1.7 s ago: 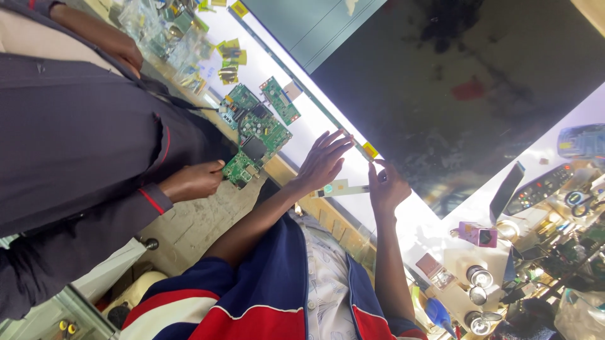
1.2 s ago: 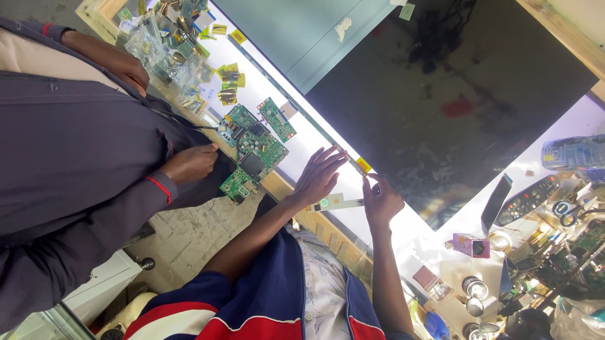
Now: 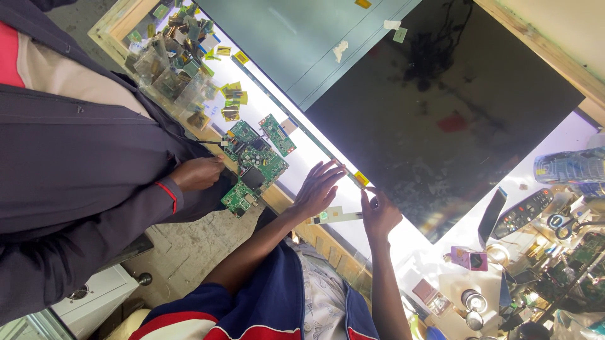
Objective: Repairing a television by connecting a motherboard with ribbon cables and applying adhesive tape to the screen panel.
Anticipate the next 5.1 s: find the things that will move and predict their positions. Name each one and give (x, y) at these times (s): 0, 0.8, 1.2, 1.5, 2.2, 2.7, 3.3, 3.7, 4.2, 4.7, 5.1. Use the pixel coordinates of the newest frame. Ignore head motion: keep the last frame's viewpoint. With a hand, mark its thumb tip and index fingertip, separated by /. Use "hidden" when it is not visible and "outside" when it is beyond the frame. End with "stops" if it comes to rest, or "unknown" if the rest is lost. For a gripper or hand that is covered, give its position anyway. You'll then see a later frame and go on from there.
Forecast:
left hand: (336, 187)/(347, 173) (336, 187)/(347, 173) (334, 189)/(346, 175) (337, 189)/(348, 173) (347, 197)/(353, 197) (333, 189)/(339, 177) (333, 177)/(344, 168) (336, 172)/(349, 161) (342, 171)/(355, 163) (334, 159)/(346, 166) (337, 164)/(347, 165)
right hand: (364, 193)/(368, 191) (364, 193)/(368, 191) (363, 192)/(367, 191) (365, 192)/(367, 190) (385, 202)/(383, 194) stops

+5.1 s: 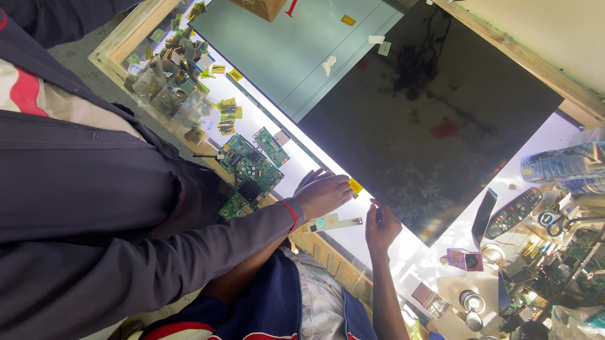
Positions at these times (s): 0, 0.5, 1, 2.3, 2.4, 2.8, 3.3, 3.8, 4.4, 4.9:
right hand: (373, 206)/(370, 202) (372, 207)/(370, 202) (373, 207)/(370, 202) (372, 208)/(370, 202) (372, 207)/(370, 202) (366, 203)/(367, 194) (366, 207)/(359, 193) stops

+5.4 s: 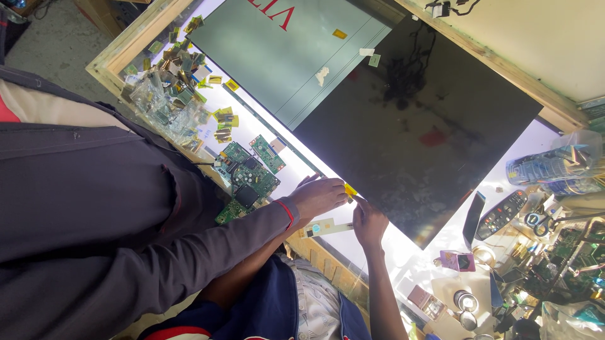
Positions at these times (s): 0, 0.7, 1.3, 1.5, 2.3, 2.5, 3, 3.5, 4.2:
left hand: (321, 187)/(325, 177) (319, 182)/(328, 180) (316, 179)/(326, 181) (316, 179)/(326, 181) (316, 179)/(328, 179) (316, 178)/(327, 178) (316, 176)/(327, 171) (318, 183)/(325, 177) (326, 191)/(329, 178)
right hand: (359, 207)/(353, 197) (359, 207)/(352, 197) (359, 208)/(352, 197) (359, 208)/(353, 198) (359, 207)/(352, 196) (359, 207)/(352, 196) (355, 173)/(346, 164) (251, 108)/(241, 92) (254, 104)/(242, 87)

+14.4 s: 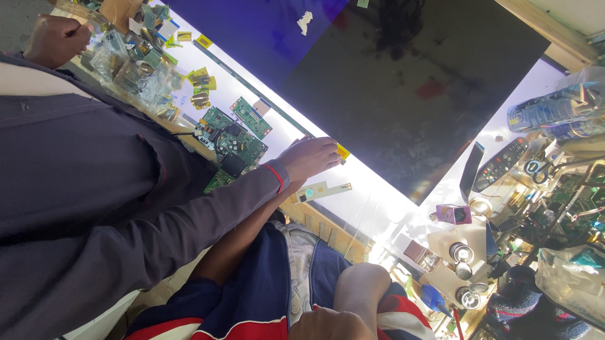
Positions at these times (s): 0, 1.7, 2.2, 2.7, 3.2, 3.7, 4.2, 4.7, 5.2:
left hand: (310, 144)/(320, 143) (309, 139)/(320, 144) (330, 158)/(339, 146) (322, 136)/(337, 137) (311, 126)/(333, 131) (330, 150)/(335, 148) (326, 163)/(330, 155) (320, 169)/(329, 157) (254, 168)/(268, 159)

